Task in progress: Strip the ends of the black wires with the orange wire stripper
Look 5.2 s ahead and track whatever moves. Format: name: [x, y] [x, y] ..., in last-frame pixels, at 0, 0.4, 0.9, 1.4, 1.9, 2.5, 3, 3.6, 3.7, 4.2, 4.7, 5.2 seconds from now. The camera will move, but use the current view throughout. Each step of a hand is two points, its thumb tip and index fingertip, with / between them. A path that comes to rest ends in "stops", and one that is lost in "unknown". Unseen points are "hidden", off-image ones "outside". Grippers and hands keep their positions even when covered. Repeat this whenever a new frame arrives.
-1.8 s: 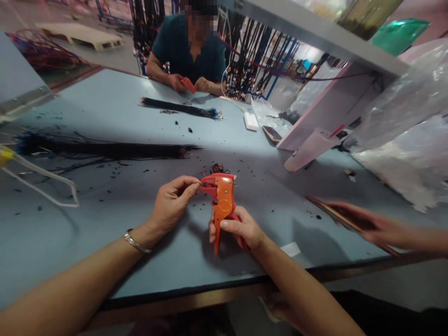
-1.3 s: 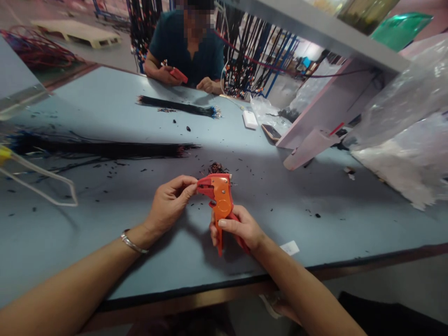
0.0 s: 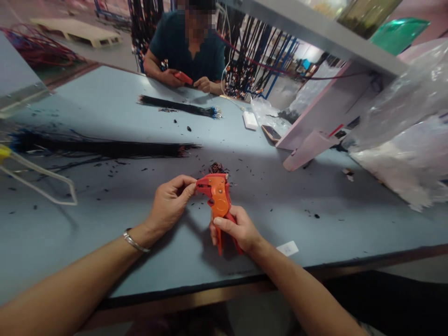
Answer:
orange wire stripper: [220, 202] [218, 204] [218, 200] [230, 192] [220, 197] [203, 207] [204, 206] [208, 203] [208, 204] [208, 198] [222, 194] [218, 194]
thin black wire: [196, 184] [195, 185] [195, 183] [197, 180] [196, 184] hidden hidden hidden hidden hidden [207, 192] [205, 194]
left hand: [199, 184]/[199, 187] [197, 185]/[198, 188] [197, 184]/[198, 186] [197, 181]/[195, 186] [193, 184]/[189, 191] [204, 194]/[200, 194] [207, 202]/[205, 198] [214, 200]/[209, 201] [214, 200]/[208, 201] [213, 200]/[207, 200] [209, 190]/[204, 197] [205, 195]/[200, 202]
right hand: [213, 220]/[215, 227] [209, 222]/[215, 234] [209, 220]/[217, 230] [227, 209]/[218, 204] [214, 221]/[210, 214] [213, 218]/[211, 201] [217, 213]/[216, 196] [217, 216]/[216, 203] [217, 216]/[217, 205] [217, 213]/[218, 209] [216, 211]/[215, 211] [211, 217]/[210, 214]

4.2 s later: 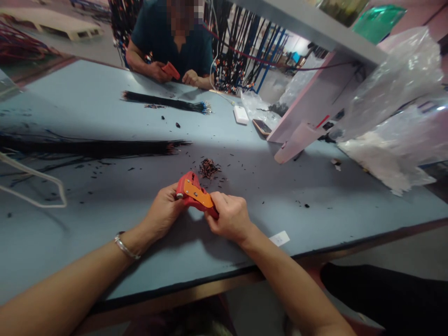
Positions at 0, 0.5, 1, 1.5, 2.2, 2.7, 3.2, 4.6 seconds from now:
orange wire stripper: [199, 195] [212, 190] [208, 191] [202, 195] [196, 205] [196, 205] [199, 198] [207, 191]
left hand: [202, 197]/[197, 198] [198, 187]/[194, 195] [194, 192]/[190, 200] [198, 195]/[192, 202] [193, 202]/[196, 202] [190, 203]/[187, 216] [199, 199]/[193, 211] [198, 194]/[194, 210]
right hand: [209, 210]/[209, 205] [206, 208]/[206, 208] [201, 215]/[201, 211] [205, 217]/[202, 209] [211, 212]/[207, 197] [213, 211]/[211, 205] [211, 212]/[211, 209] [205, 215]/[208, 213]

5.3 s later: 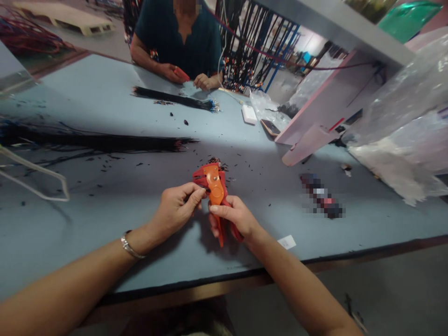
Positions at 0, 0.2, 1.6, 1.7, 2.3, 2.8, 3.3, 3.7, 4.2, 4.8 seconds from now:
orange wire stripper: [216, 190] [215, 191] [225, 186] [225, 186] [227, 189] stops
thin black wire: [206, 189] [207, 190] [204, 186] [205, 186] [199, 181] stops
left hand: [204, 190]/[201, 206] [205, 191]/[203, 204] [203, 187]/[204, 190] [203, 188]/[204, 188] [201, 182]/[200, 180] [198, 181]/[197, 180] [198, 182]/[200, 182] [198, 181]/[199, 181] [197, 182]/[200, 183] [196, 181]/[198, 179]
right hand: [209, 208]/[213, 215] [209, 209]/[207, 210] [224, 201]/[213, 198] [223, 203]/[213, 199] [227, 207]/[216, 203] [223, 213]/[216, 212] [220, 213]/[220, 215] [218, 214]/[220, 218] [218, 214]/[222, 221] [220, 207]/[224, 217]

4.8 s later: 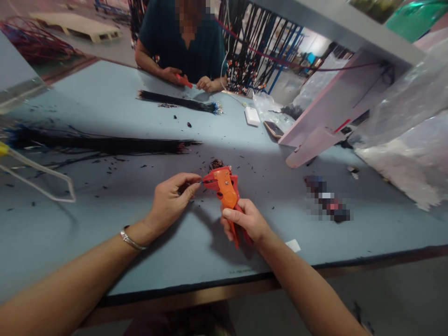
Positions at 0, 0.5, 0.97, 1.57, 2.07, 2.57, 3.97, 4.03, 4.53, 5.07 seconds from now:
orange wire stripper: [228, 194] [236, 187] [245, 183] [246, 183] [246, 183] [244, 183] [253, 179] stops
thin black wire: [201, 181] [195, 176] [180, 174] hidden hidden hidden hidden hidden hidden hidden
thin black wire: hidden hidden hidden hidden hidden [76, 119] [177, 183] [178, 182] [190, 184] [179, 175]
left hand: [199, 183]/[200, 181] [196, 179]/[195, 181] [176, 175]/[177, 176] [20, 167]/[23, 161] [104, 157]/[102, 159] [71, 121]/[71, 122] [214, 185]/[212, 187] [213, 184]/[211, 187] [189, 182]/[188, 184] [174, 177]/[178, 177]
right hand: [222, 210]/[226, 220] [238, 199]/[226, 199] [248, 189]/[239, 186] [247, 189]/[238, 186] [248, 189]/[239, 186] [245, 189]/[237, 187] [255, 183]/[247, 180] [255, 184]/[246, 181] [251, 187]/[241, 185] [255, 186]/[246, 183]

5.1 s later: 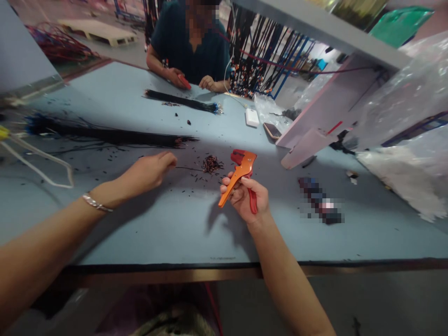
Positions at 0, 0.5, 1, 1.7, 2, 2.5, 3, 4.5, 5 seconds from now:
orange wire stripper: [239, 173] [242, 173] [244, 171] [253, 167] [263, 167] [268, 167] [265, 167] [262, 166] [235, 174]
thin black wire: [174, 167] [151, 190] [163, 182] [180, 171] [191, 180] [186, 173] [185, 183] [178, 174] [186, 187]
left hand: [168, 167]/[173, 168] [149, 188]/[155, 195] unknown
right hand: [241, 180]/[232, 176] [244, 179]/[235, 175] [246, 178]/[237, 175] [256, 174]/[249, 169] [268, 173]/[260, 165] [272, 174]/[264, 166] [269, 174]/[262, 166] [263, 177]/[254, 169] [233, 189]/[223, 177]

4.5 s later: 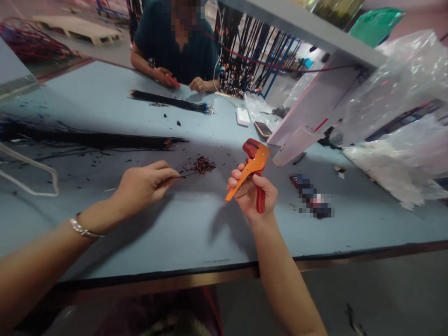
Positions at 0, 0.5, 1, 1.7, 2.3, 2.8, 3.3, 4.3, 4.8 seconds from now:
orange wire stripper: [252, 166] [226, 176] [216, 178] [213, 180] [200, 194] [197, 192] [195, 195] stops
thin black wire: [168, 178] [178, 191] [172, 190] [168, 183] [147, 170] [150, 172] stops
left hand: [171, 178]/[176, 178] [178, 189]/[185, 191] [183, 192]/[194, 179] [186, 196]/[192, 199] [168, 175]/[173, 175] [171, 179]/[176, 179] [171, 178]/[175, 179] [169, 184]/[175, 186] [169, 184]/[175, 187]
right hand: [254, 178]/[244, 170] [225, 190]/[214, 179] [216, 194]/[204, 184] [212, 196]/[200, 187] [199, 211]/[190, 208] [196, 214]/[189, 208] [191, 219]/[185, 211] [192, 227]/[188, 217] [191, 227]/[190, 220]

